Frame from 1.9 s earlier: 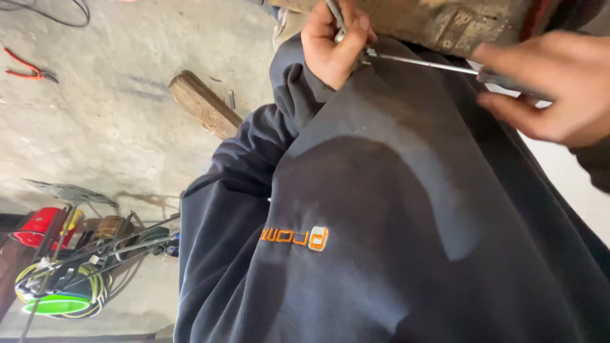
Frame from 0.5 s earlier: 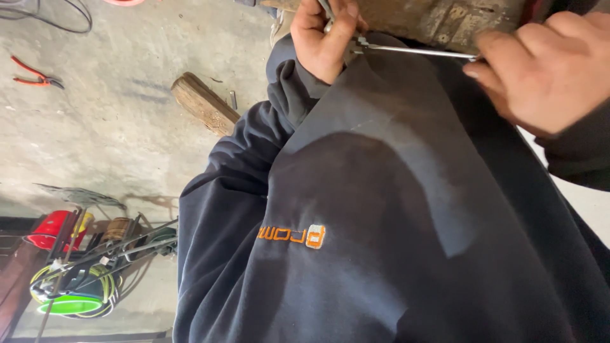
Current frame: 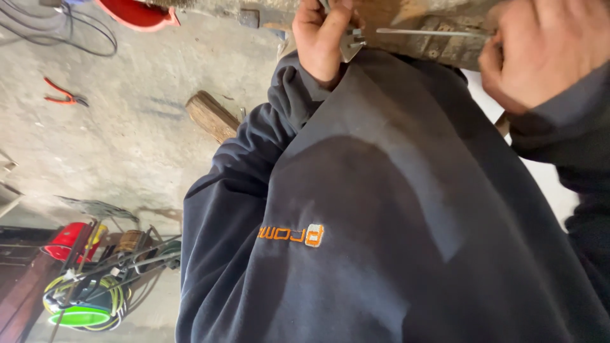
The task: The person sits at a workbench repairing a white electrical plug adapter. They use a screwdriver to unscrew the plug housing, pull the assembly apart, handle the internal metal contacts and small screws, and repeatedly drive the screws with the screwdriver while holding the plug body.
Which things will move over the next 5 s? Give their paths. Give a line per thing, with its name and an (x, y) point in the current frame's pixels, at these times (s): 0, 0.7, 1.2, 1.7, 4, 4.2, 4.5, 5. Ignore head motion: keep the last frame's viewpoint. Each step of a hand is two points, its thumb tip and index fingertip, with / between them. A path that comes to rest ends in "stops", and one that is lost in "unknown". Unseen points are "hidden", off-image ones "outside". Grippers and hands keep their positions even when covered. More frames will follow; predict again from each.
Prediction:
screwdriver with black and orange handle: (481, 35) (416, 54) outside outside stops
electrical plug body with cord: (351, 38) (371, 22) (382, 24) (404, 20) (456, 7) (455, 8) (435, 4) outside
left hand: (345, 2)/outside outside outside outside unknown
right hand: (515, 50)/(513, 41) (408, 37)/(413, 29) outside (423, 32)/outside outside/(441, 24) outside/(441, 25) outside/(429, 7) outside

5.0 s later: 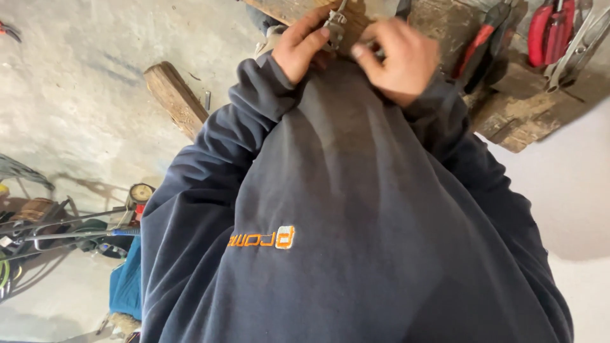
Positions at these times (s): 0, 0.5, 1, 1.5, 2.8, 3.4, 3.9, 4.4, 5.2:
screwdriver with black and orange handle: (404, 8) (426, 44) (426, 102) (416, 99) (411, 101) (409, 102) (409, 103) (413, 100) (415, 95)
electrical plug body with cord: (334, 30) (329, 38) (344, 49) (352, 53) hidden hidden (350, 60) stops
left hand: (327, 35)/(337, 7) (339, 51)/(330, 13) (344, 62)/(345, 30) (348, 68)/(350, 37) unknown
right hand: (358, 51)/(372, 36) (423, 61)/(441, 40) (429, 113)/(436, 102) (429, 110)/(425, 105) (422, 114)/(420, 109) (421, 114)/(419, 109) (420, 115)/(417, 109) (415, 113)/(417, 101) (412, 103)/(418, 95)

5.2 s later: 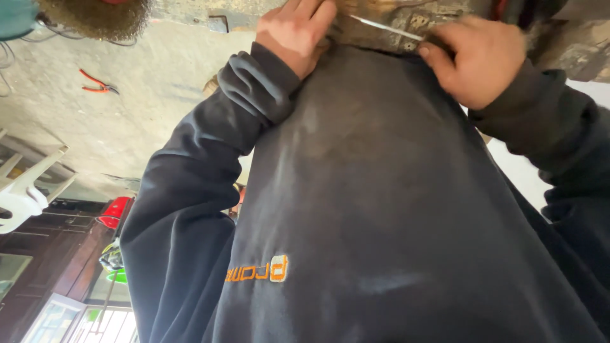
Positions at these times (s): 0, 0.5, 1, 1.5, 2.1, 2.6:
screwdriver with black and orange handle: (422, 40) (422, 40) (429, 33) stops
left hand: (320, 45)/(331, 9) (326, 47)/(330, 10) (325, 44)/(332, 5) (328, 41)/outside (329, 39)/outside (326, 38)/outside
right hand: (428, 49)/(435, 36) (451, 43)/(437, 29) (463, 36)/(450, 26) (462, 40)/(462, 19) (466, 32)/(463, 16) (475, 37)/(470, 30)

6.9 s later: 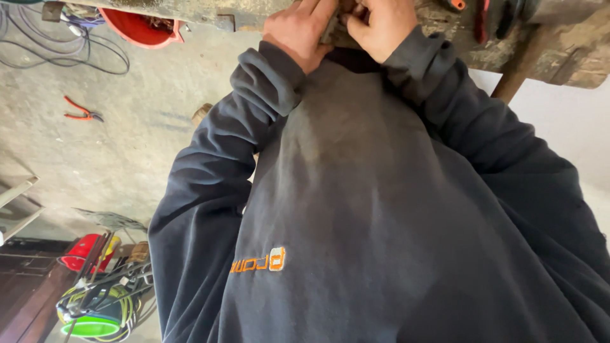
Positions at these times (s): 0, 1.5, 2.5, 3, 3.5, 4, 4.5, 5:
screwdriver with black and orange handle: (452, 4) hidden (411, 60) (414, 46) (418, 49) (412, 44) (416, 13) outside
electrical plug body with cord: (337, 27) (327, 35) (328, 38) (330, 41) (332, 42) (335, 41) (337, 20) outside
left hand: (330, 45)/outside (326, 52)/(329, 3) (327, 56)/(330, 14) (328, 56)/(331, 16) (326, 58)/(334, 13) (329, 53)/(336, 25) (332, 41)/(339, 8) (339, 33)/outside

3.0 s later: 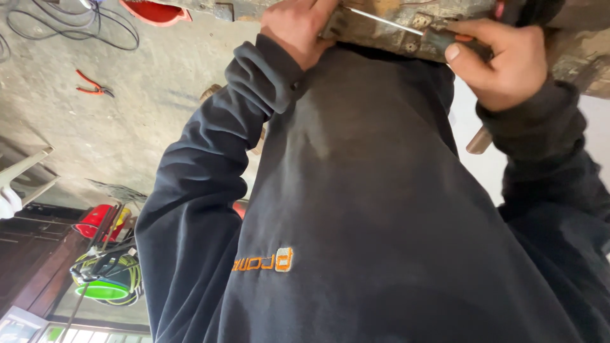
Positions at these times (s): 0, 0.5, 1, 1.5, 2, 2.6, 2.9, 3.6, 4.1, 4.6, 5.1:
screwdriver with black and orange handle: (426, 35) (430, 39) (425, 32) outside outside outside outside outside outside outside outside
electrical plug body with cord: (335, 25) (336, 27) (340, 25) (344, 1) outside hidden hidden hidden outside outside outside
left hand: (332, 41)/outside (330, 44)/outside (333, 38)/(342, 7) (337, 24)/outside (346, 16)/outside outside outside outside outside outside outside
right hand: (455, 49)/(460, 30) (444, 62)/(446, 29) (451, 49)/(424, 30) (435, 25)/outside (469, 1)/outside outside outside outside outside outside outside

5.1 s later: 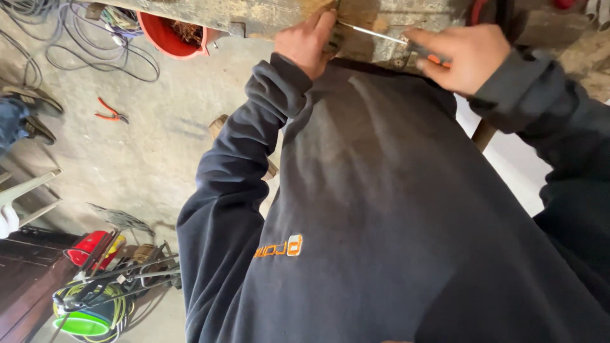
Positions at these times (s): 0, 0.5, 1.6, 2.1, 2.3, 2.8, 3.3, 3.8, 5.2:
screwdriver with black and orange handle: (408, 43) (404, 33) outside outside outside outside outside outside outside
electrical plug body with cord: (335, 40) (329, 37) hidden hidden hidden hidden hidden outside outside
left hand: (333, 51)/(332, 13) (325, 48)/(328, 13) outside outside outside outside outside outside outside
right hand: (423, 64)/(410, 35) (425, 50)/(409, 28) outside outside outside outside outside outside outside

